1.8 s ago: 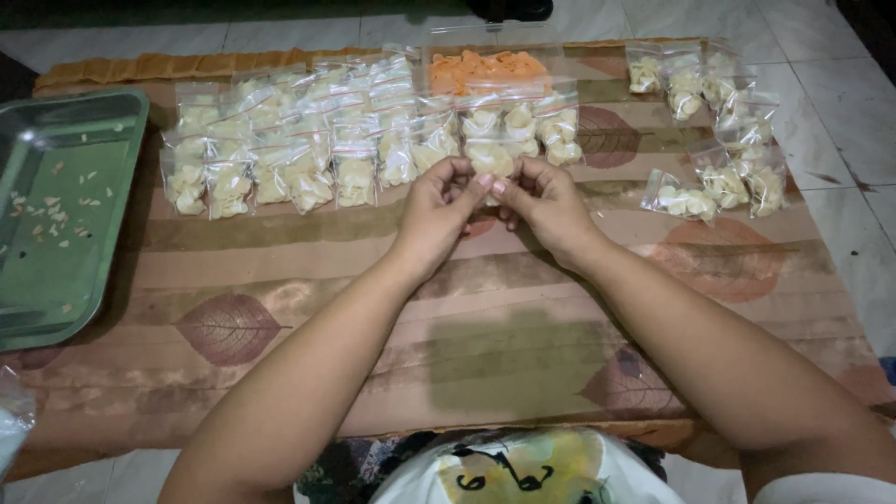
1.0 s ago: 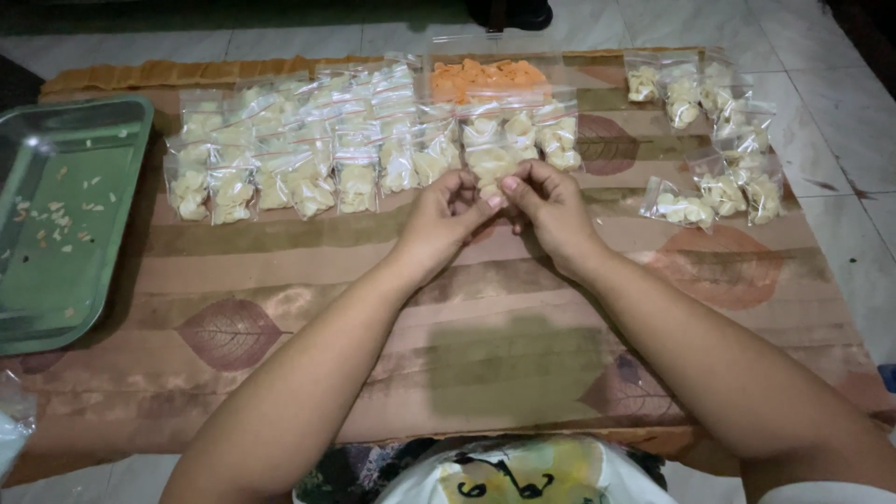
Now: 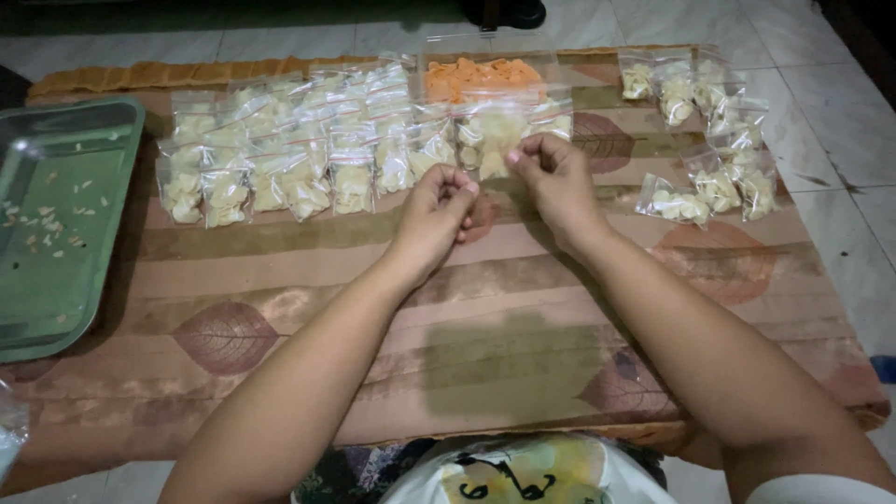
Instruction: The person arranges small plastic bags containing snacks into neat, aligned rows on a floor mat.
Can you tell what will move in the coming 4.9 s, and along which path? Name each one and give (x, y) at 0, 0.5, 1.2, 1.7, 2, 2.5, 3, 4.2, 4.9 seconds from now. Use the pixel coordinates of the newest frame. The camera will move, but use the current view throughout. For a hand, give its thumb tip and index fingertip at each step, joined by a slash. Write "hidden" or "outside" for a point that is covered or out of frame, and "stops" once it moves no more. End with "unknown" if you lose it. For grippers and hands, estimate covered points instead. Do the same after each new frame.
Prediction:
small zip bag of pale chips: (494, 143) (475, 153) (479, 144) stops
small zip bag of pale chips: (676, 204) (676, 204) (657, 206) (571, 177) (509, 201) (496, 191) (490, 188) (490, 194) (498, 193)
left hand: (474, 186)/(471, 189) (503, 243)/(502, 232) (501, 238)/(503, 225) (528, 246)/(513, 191) (513, 222)/(506, 210) (505, 203)/(493, 214) (496, 205)/(491, 199) (495, 211)/(486, 202) (491, 197)/(491, 193)
right hand: (509, 152)/(510, 154) (494, 165)/(490, 160) (671, 191)/(639, 171) (600, 151)/(595, 131) (526, 173)/(528, 149) (488, 223)/(491, 214) (490, 215)/(495, 206) (495, 216)/(489, 211) (487, 217)/(491, 217)

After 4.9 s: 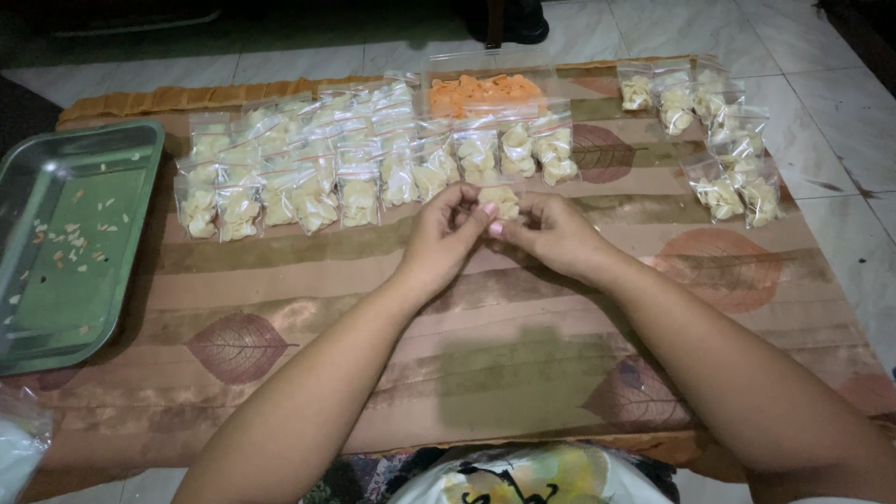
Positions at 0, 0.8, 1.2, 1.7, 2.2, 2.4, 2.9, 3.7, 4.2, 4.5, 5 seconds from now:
small zip bag of pale chips: (498, 204) (488, 209) (489, 207) (488, 203) (490, 202) (489, 200) (481, 198) (484, 192) (496, 191) (493, 196) (494, 203)
left hand: (492, 208)/(493, 204) (494, 217)/(488, 198) (498, 217)/(489, 210) (497, 212)/(489, 202) (498, 210)/(487, 212) (494, 209)/(483, 214) (505, 212)/(491, 218) (495, 224)/(481, 224) (491, 214)/(486, 209) (491, 217)/(487, 217) (482, 201)/(483, 196)
right hand: (490, 228)/(494, 227) (487, 225)/(490, 227) (504, 222)/(500, 232) (492, 224)/(489, 227) (492, 223)/(488, 218) (487, 221)/(489, 222) (501, 208)/(499, 212) (498, 210)/(504, 206) (503, 213)/(509, 217) (502, 206)/(506, 211) (504, 206)/(507, 205)

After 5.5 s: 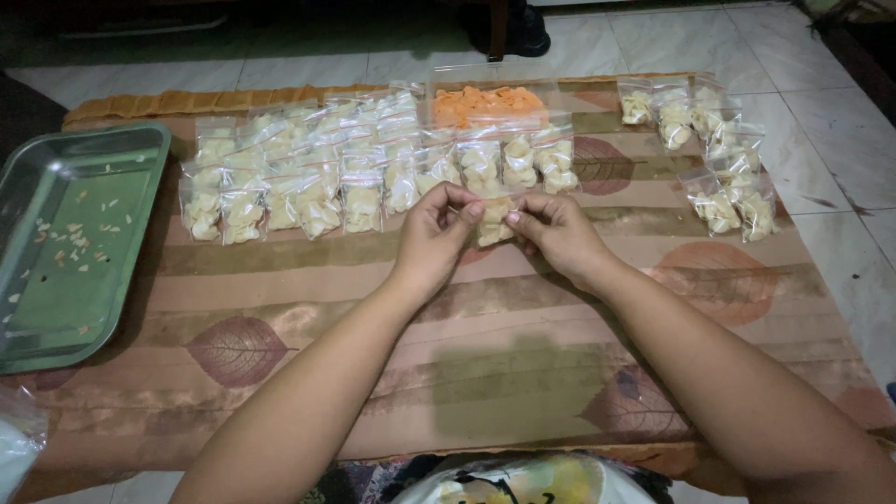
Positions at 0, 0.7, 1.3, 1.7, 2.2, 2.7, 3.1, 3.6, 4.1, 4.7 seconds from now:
small zip bag of pale chips: (494, 218) (492, 216) (486, 216) (491, 222) (488, 223) (487, 212) (492, 212) (527, 170) (512, 177) (520, 171)
left hand: (479, 205)/(476, 202) (482, 208)/(478, 206) (468, 197)/(467, 195) (504, 222)/(491, 207) (493, 225)/(480, 203) (488, 226)/(480, 222) (496, 224)/(489, 213) (481, 215)/(473, 196) (481, 222)/(481, 209) (482, 223)/(485, 213)
right hand: (506, 216)/(505, 226) (516, 199)/(514, 194) (491, 229)/(493, 206) (501, 216)/(498, 212) (500, 230)/(495, 223) (499, 223)/(495, 219) (496, 219)/(497, 213) (542, 174)/(538, 178) (536, 179)/(531, 169) (511, 215)/(502, 203)

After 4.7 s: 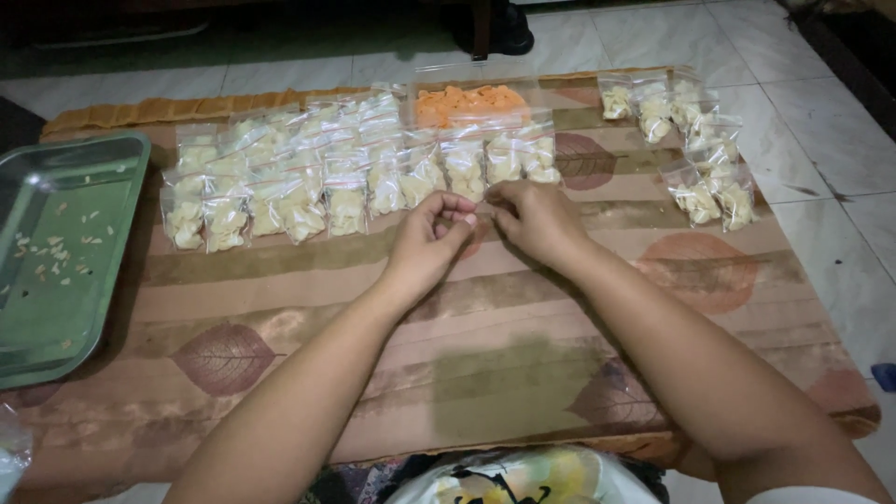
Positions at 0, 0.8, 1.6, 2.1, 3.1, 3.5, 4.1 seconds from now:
small zip bag of pale chips: (694, 200) hidden (501, 238) (481, 216) (480, 211) stops
left hand: (469, 220)/(472, 210) (474, 219)/(475, 211) (518, 261)/(492, 256) (492, 223)/(484, 219) (483, 217)/(474, 204) (479, 218)/(475, 216) (471, 215)/(472, 205)
right hand: (498, 212)/(489, 200) (651, 187)/(666, 145) (511, 229)/(503, 202) (473, 258)/(477, 246) (484, 228)/(488, 233) (487, 219)/(493, 221) (485, 217)/(491, 215)

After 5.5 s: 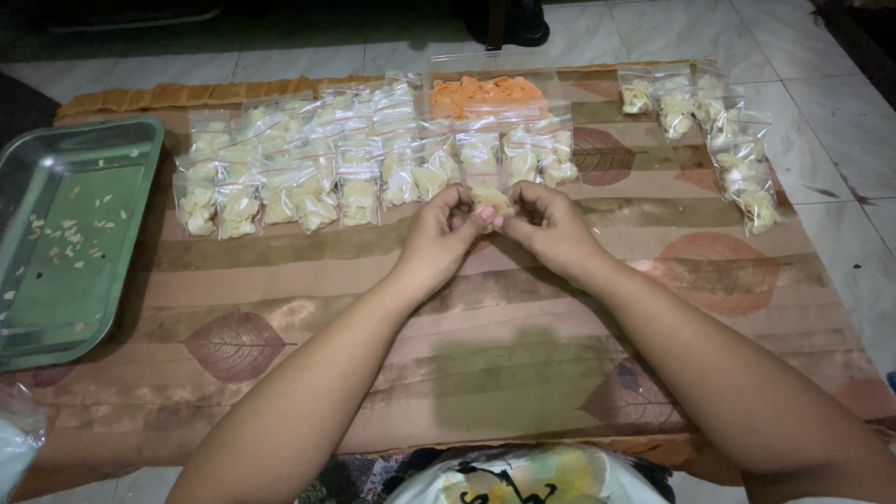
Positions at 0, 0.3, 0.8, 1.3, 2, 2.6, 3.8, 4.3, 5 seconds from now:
small zip bag of pale chips: (490, 200) (500, 199) (570, 172) (553, 175) stops
small zip bag of pale chips: (757, 209) (757, 209) (757, 209) (757, 209) (763, 221) (567, 213) (485, 204) (486, 215) (483, 204)
left hand: (491, 212)/(487, 211) (495, 215)/(492, 205) (489, 215)/(495, 200) (487, 216)/(494, 205) (492, 214)/(498, 207) (521, 259)/(518, 223) (475, 190)/(479, 200) (471, 191)/(476, 198) (487, 205)/(479, 204)
right hand: (500, 221)/(503, 216) (497, 219)/(500, 216) (583, 204)/(591, 193) (600, 176)/(609, 173) (741, 195)/(774, 154) (568, 209)/(566, 193) (477, 230)/(482, 233) (488, 229)/(487, 227) (475, 219)/(484, 226)

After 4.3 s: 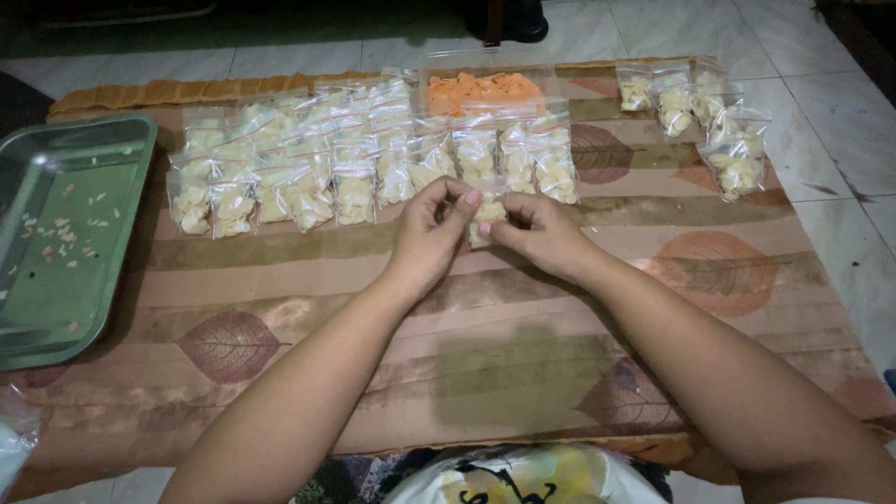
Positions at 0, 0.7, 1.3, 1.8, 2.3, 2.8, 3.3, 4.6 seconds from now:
small zip bag of pale chips: (486, 216) (484, 204) (485, 206) (489, 201) (490, 201) (488, 200) (489, 199) (477, 185)
left hand: (471, 190)/(476, 198) (487, 205)/(479, 204) (489, 214)/(478, 197) (485, 203)/(483, 203) (483, 201)/(481, 202) (484, 214)/(477, 207) (482, 204)/(474, 201) (478, 212)/(464, 185)
right hand: (488, 229)/(487, 227) (475, 219)/(484, 226) (478, 222)/(481, 222) (487, 217)/(490, 218) (485, 221)/(488, 216) (473, 217)/(477, 213) (482, 215)/(485, 217) (642, 109)/(652, 86)

